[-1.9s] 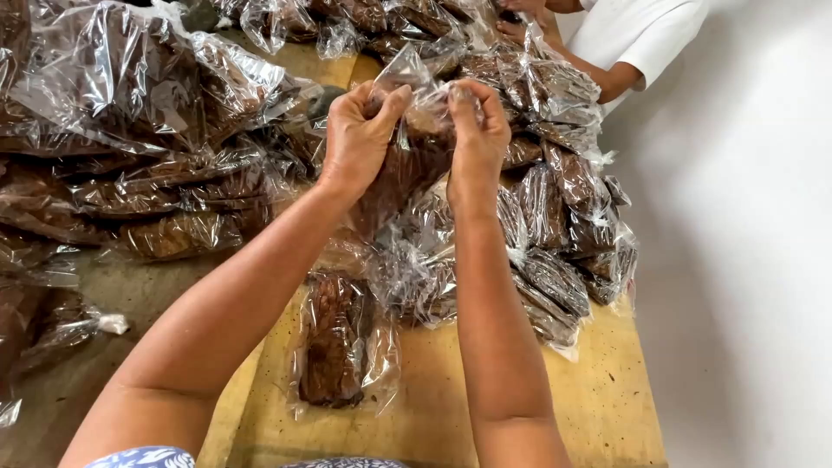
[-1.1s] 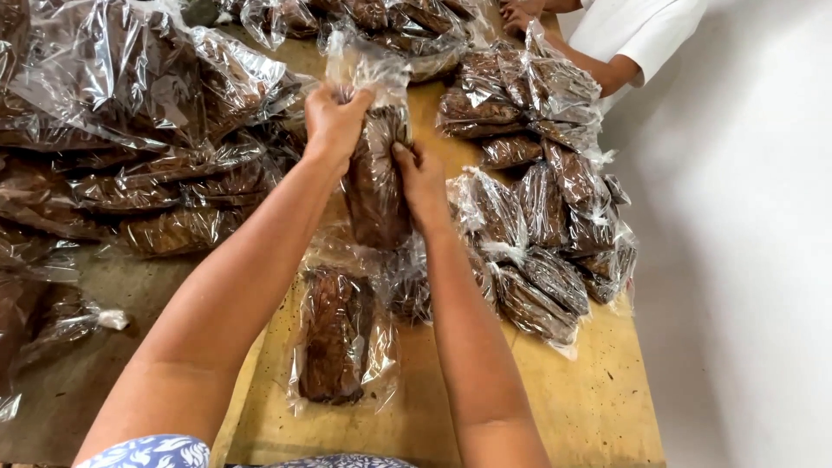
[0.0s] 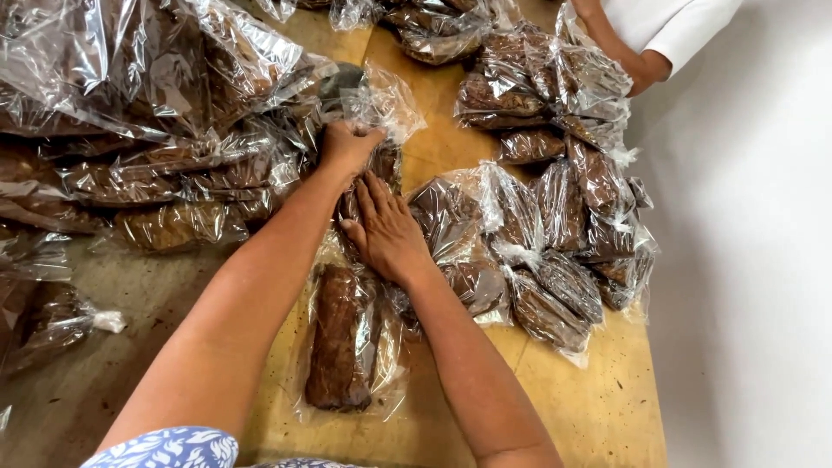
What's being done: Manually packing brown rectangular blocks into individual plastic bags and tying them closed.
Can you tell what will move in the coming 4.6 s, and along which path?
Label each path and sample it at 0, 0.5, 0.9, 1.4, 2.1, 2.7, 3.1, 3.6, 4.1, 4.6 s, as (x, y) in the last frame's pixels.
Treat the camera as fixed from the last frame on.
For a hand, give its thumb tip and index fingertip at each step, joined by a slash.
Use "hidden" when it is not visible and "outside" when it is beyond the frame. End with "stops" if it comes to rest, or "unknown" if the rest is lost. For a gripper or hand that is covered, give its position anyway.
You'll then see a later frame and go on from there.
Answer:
brown block in clear plastic bag: (364, 195) (366, 200) (366, 210) (361, 209) (402, 181) (393, 207) (399, 209) (383, 222) (396, 222) (402, 227)
left hand: (384, 138)/(374, 142) (383, 145)/(377, 156) (387, 147)/(380, 146) (377, 149)/(368, 147) (437, 115)/(429, 99) (441, 154)/(437, 127) (455, 156)/(454, 130) (440, 169)/(439, 160) (460, 168)/(456, 151) (465, 173)/(473, 150)
right hand: (340, 226)/(358, 188) (341, 229)/(358, 189) (374, 186)/(383, 164) (353, 198)/(376, 170) (392, 200)/(398, 151) (417, 135)/(412, 139) (554, 81)/(530, 41) (485, 71)/(464, 66) (441, 123)/(433, 119) (422, 125)/(413, 118)

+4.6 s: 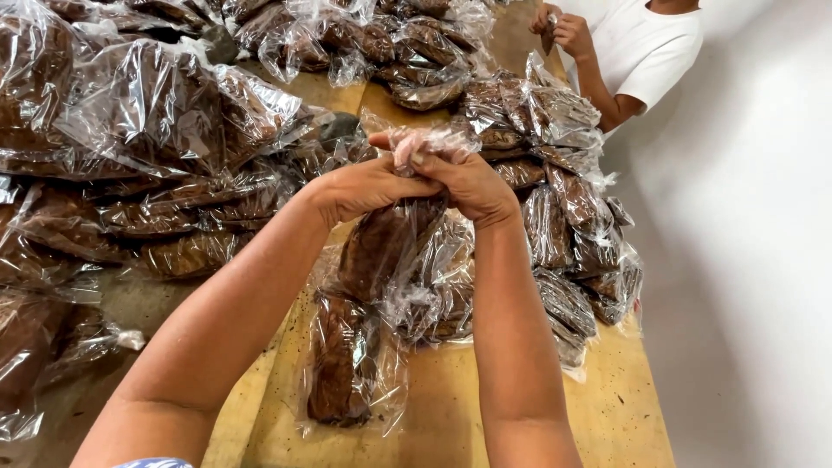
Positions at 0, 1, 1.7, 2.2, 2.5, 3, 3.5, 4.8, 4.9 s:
brown block in clear plastic bag: (387, 237) (355, 235) (334, 243) (395, 206) (399, 228) (409, 272) (391, 225) (397, 213) (401, 215)
left hand: (439, 188)/(447, 171) (414, 165)/(411, 195) (421, 186)/(396, 220) (447, 172)/(428, 169) (494, 146)/(506, 152) (443, 182)/(440, 175) (430, 175)/(434, 161) (422, 147)/(424, 138) (423, 147)/(423, 141)
right hand: (397, 148)/(389, 143) (451, 126)/(408, 75) (447, 185)/(425, 183) (471, 155)/(467, 198) (504, 166)/(484, 175) (423, 183)/(416, 183) (449, 173)/(443, 175) (429, 151)/(427, 150) (432, 151)/(426, 150)

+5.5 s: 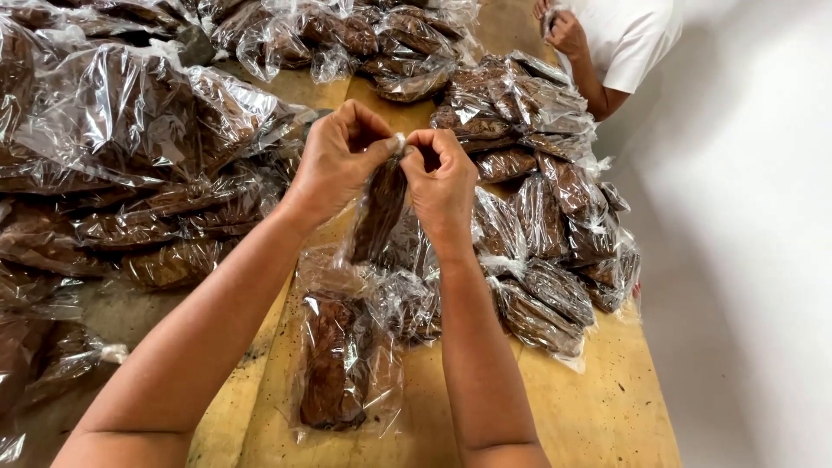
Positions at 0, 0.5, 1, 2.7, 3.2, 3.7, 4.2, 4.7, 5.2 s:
brown block in clear plastic bag: (380, 211) (373, 212) (380, 212) (346, 204) (97, 109) (107, 133) (89, 125) stops
left hand: (399, 145)/(390, 135) (400, 146)/(388, 107) (398, 149)/(382, 113) (361, 100)/(369, 104) (114, 16)/outside (91, 66)/(74, 62) (357, 137)/(353, 126) (350, 184)/(345, 158) (350, 178)/(352, 173)
right hand: (407, 152)/(404, 151) (405, 150)/(411, 142) (405, 153)/(404, 151) (493, 137)/(488, 128) (513, 143)/(509, 139) (434, 180)/(428, 176) (402, 214)/(405, 207) stops

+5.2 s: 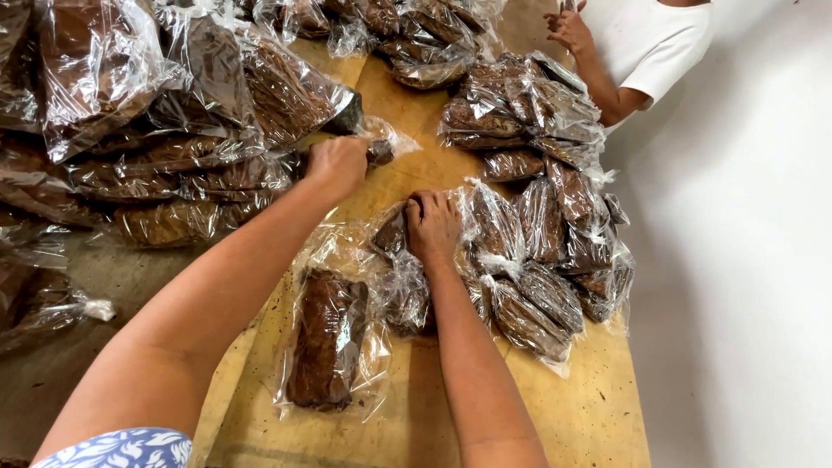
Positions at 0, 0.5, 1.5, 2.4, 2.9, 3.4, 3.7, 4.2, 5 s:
brown block in clear plastic bag: (348, 153) (412, 176) (456, 128) (483, 102) (465, 117) (496, 157) (457, 183) (401, 202) (365, 183)
left hand: (358, 161)/(361, 156) (401, 145)/(407, 157) (422, 152)/(420, 114) (401, 90)/(405, 103) (434, 110)/(422, 93) (419, 119)/(413, 90) (479, 161)/(479, 149) (405, 137)/(404, 144) (379, 146)/(377, 152)
right hand: (410, 202)/(412, 199) (497, 146)/(462, 144) (509, 143)/(505, 146) (519, 138)/(523, 137) (499, 127)/(497, 127) (546, 92)/(547, 91) (498, 94)/(492, 88) (426, 106)/(442, 88) (344, 194)/(365, 158)

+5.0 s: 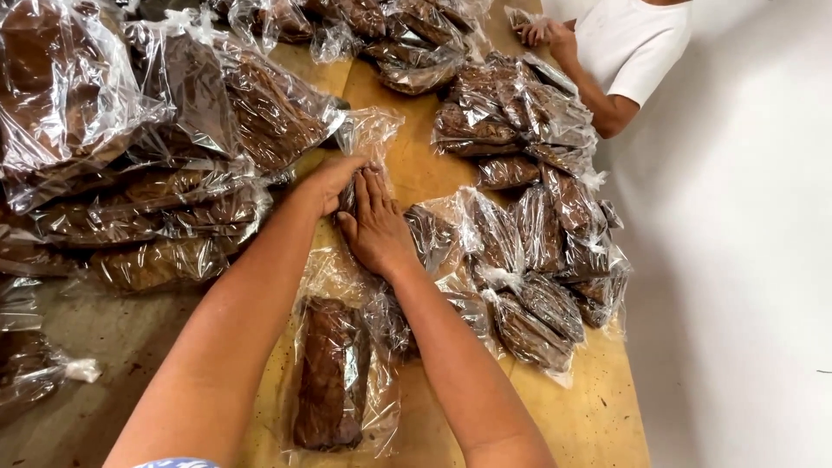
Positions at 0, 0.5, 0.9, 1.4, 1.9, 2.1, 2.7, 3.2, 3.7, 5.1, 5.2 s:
brown block in clear plastic bag: (360, 208) (359, 211) (358, 208) (381, 218) (415, 260) (418, 270) (403, 270) (403, 269) (427, 265) (400, 166) (407, 191)
left hand: (369, 162)/(366, 166) (371, 168)/(368, 170) (370, 168)/(367, 172) (382, 154)/(387, 162) (465, 245)/(472, 226) (474, 248)/(474, 242) (453, 238)/(455, 235) (460, 241)/(467, 235) (482, 224)/(485, 225) (465, 133)/(458, 131) (491, 136)/(492, 131)
right hand: (336, 216)/(356, 176) (336, 219)/(357, 179) (335, 219)/(357, 178) (409, 164)/(421, 149) (444, 197)/(431, 184) (451, 162)/(437, 156) (434, 199)/(413, 178) (452, 181)/(437, 160) (470, 139)/(451, 153) (487, 160)/(470, 179) (481, 171)/(461, 189)

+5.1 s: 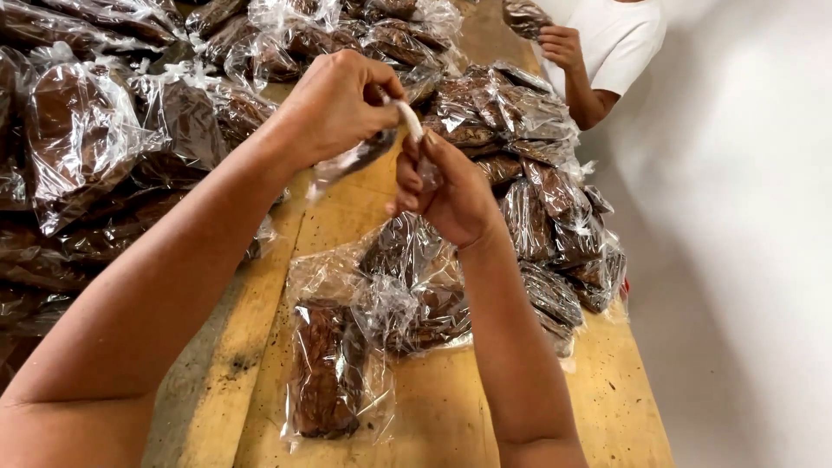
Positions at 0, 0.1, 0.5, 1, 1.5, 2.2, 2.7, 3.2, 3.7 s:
brown block in clear plastic bag: (354, 153) (360, 174) (391, 269) (404, 212) (403, 195) (406, 186) (406, 186) (410, 206) (405, 200)
left hand: (407, 119)/(401, 118) (422, 115)/(423, 111) (394, 190)/(405, 182) (397, 164)/(393, 149) (404, 144)/(396, 126) (407, 134)/(408, 110) (421, 140)/(415, 105) (419, 148)/(427, 99) (415, 138)/(394, 74)
right hand: (428, 139)/(417, 158) (419, 147)/(405, 165) (391, 184)/(363, 206) (393, 158)/(383, 156) (422, 130)/(415, 118) (418, 153)/(417, 145) (430, 154)/(422, 150) (427, 159)/(419, 154) (423, 147)/(422, 134)

